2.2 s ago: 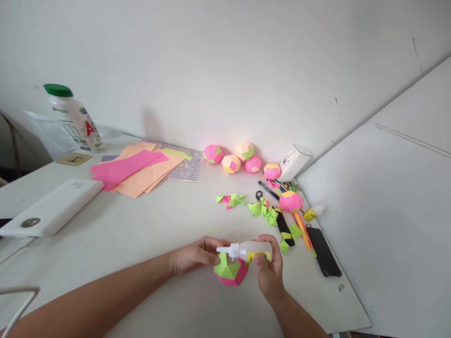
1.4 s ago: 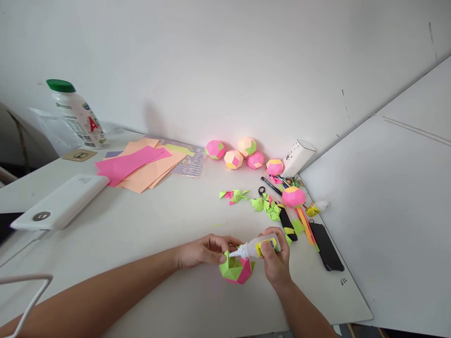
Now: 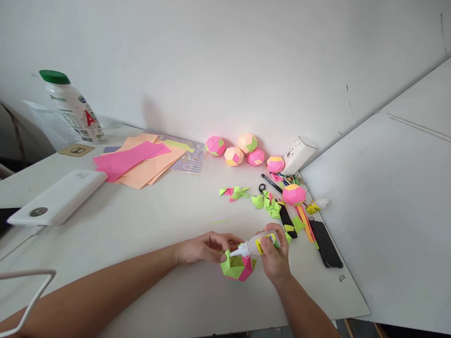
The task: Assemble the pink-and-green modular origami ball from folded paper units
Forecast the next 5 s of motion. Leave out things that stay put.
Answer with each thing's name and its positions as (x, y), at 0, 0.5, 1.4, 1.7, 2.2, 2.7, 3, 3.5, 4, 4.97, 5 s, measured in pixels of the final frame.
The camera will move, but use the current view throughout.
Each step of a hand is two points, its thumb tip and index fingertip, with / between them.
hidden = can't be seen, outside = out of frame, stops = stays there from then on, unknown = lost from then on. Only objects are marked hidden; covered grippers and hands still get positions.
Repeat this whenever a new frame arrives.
unfinished pink-and-green origami ball: (237, 267) (238, 267) (238, 265) (238, 265) (238, 264) (238, 264) (238, 263) (238, 253) stops
clear glue bottle with yellow label: (260, 243) (261, 244) (260, 240) (259, 242) (260, 239) (258, 240) (256, 239) (267, 231) (260, 224) (266, 229) (266, 229)
left hand: (226, 262)/(230, 260) (227, 262)/(231, 261) (227, 260)/(230, 262) (227, 260)/(230, 260) (227, 260)/(231, 260) (227, 259)/(231, 259) (227, 259)/(231, 259) (226, 254)/(230, 251) (226, 253)/(230, 250) (229, 257)/(233, 256) (229, 258)/(233, 256)
right hand: (262, 237)/(265, 233) (262, 236)/(265, 232) (265, 231)/(266, 228) (262, 233)/(263, 230) (264, 230)/(264, 227) (262, 229)/(261, 228) (262, 229)/(260, 228) (278, 220)/(274, 222) (268, 214)/(262, 227) (273, 222)/(270, 222) (271, 222)/(269, 222)

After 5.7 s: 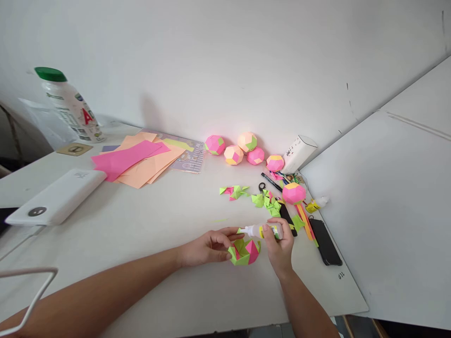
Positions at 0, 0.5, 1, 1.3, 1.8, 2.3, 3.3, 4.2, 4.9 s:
clear glue bottle with yellow label: (264, 231) (263, 235) (264, 235) (262, 235) (264, 234) (266, 227) (267, 221) (270, 214) (267, 216)
left hand: (232, 258)/(234, 258) (232, 259)/(235, 260) (232, 259)/(234, 259) (232, 259)/(234, 259) (232, 260)/(235, 260) (231, 257)/(235, 255) (230, 254)/(234, 253) (231, 252)/(234, 252) (229, 251)/(232, 248)
right hand: (265, 225)/(268, 224) (262, 231)/(266, 227) (261, 231)/(265, 228) (260, 232)/(264, 228) (262, 231)/(266, 227) (268, 220)/(269, 221) (272, 215)/(268, 214) (259, 218)/(262, 207) (265, 231)/(268, 242)

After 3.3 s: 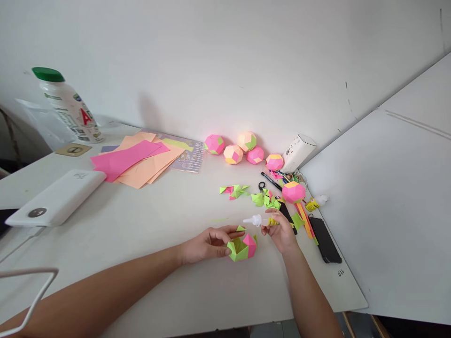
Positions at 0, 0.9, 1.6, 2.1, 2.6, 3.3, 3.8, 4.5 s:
unfinished pink-and-green origami ball: (242, 247) (241, 247) (241, 245) (239, 258) (238, 255) (238, 250) (252, 232) (249, 230)
left hand: (231, 253)/(235, 252) (232, 251)/(234, 251) (230, 249)/(233, 247) (228, 256)/(231, 254) (227, 253)/(230, 252) (228, 234)/(237, 231) (232, 229)/(242, 226) (231, 225)/(240, 226)
right hand: (272, 214)/(268, 212) (259, 216)/(262, 206) (265, 230)/(268, 241) (248, 246)/(247, 241) (246, 241)/(247, 241) (258, 239)/(256, 239) (260, 238)/(259, 237) (247, 253)/(245, 256)

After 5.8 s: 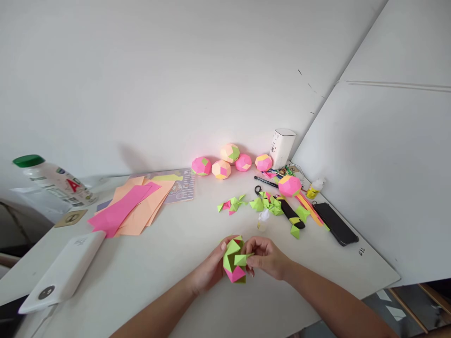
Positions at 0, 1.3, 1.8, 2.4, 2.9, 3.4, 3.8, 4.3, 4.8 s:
right hand: (247, 261)/(250, 256) (244, 262)/(245, 258) (244, 262)/(246, 259) (244, 262)/(244, 259) (243, 261)/(246, 258) (243, 263)/(245, 260) (243, 265)/(249, 263) (242, 267)/(247, 265) (242, 269)/(245, 265)

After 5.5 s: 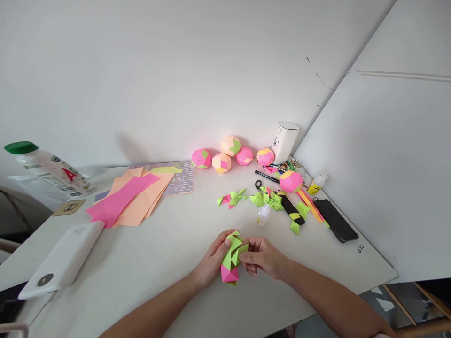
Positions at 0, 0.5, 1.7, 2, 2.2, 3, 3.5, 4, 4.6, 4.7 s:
right hand: (240, 256)/(243, 256) (239, 261)/(242, 261) (240, 265)/(252, 270) (240, 269)/(252, 273) (241, 270)/(253, 274) (240, 268)/(252, 271) (239, 268)/(249, 272) (236, 265)/(241, 266) (235, 262)/(245, 263) (236, 262)/(245, 262)

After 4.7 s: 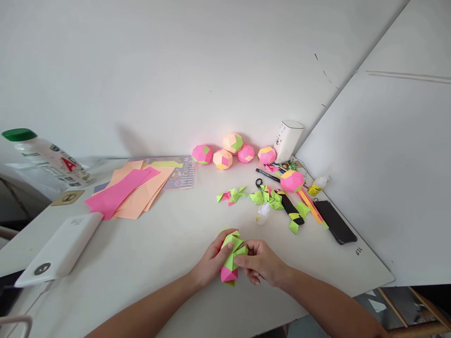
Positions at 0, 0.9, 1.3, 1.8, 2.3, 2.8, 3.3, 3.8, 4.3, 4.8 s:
unfinished pink-and-green origami ball: (233, 257) (235, 255) (235, 255) (237, 264) (239, 270) (240, 270) (241, 269) (241, 270) (241, 272) (242, 275)
left hand: (233, 239)/(239, 232) (233, 242)/(238, 230) (229, 241)/(233, 229) (230, 252)/(235, 229) (239, 261)/(233, 265) (237, 258)/(235, 268) stops
right hand: (234, 260)/(244, 260) (235, 255)/(244, 259) (234, 266)/(240, 259) (242, 276)/(249, 268) (245, 282)/(250, 270) (246, 258)/(245, 253) (245, 257)/(244, 252) (245, 258)/(247, 255) (245, 259)/(248, 257) (245, 261)/(248, 260)

